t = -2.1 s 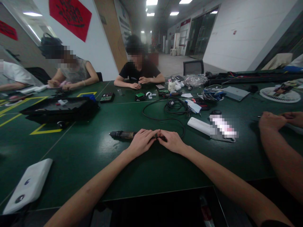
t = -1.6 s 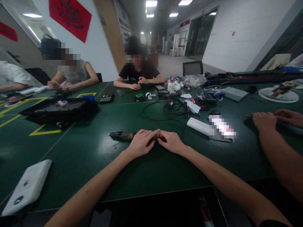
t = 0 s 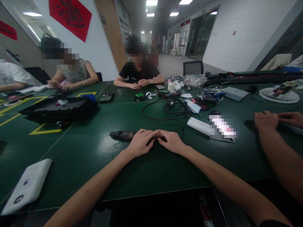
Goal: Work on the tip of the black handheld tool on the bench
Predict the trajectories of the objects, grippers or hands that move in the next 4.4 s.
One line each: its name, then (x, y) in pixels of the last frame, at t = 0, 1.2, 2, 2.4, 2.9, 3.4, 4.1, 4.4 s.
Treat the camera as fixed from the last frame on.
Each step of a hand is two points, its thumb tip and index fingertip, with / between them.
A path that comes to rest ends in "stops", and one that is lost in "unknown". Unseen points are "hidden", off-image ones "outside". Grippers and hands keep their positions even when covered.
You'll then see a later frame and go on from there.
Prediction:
black corded electric screwdriver: (133, 136) (128, 141) stops
left hand: (154, 140)/(160, 130) (152, 142)/(153, 139) stops

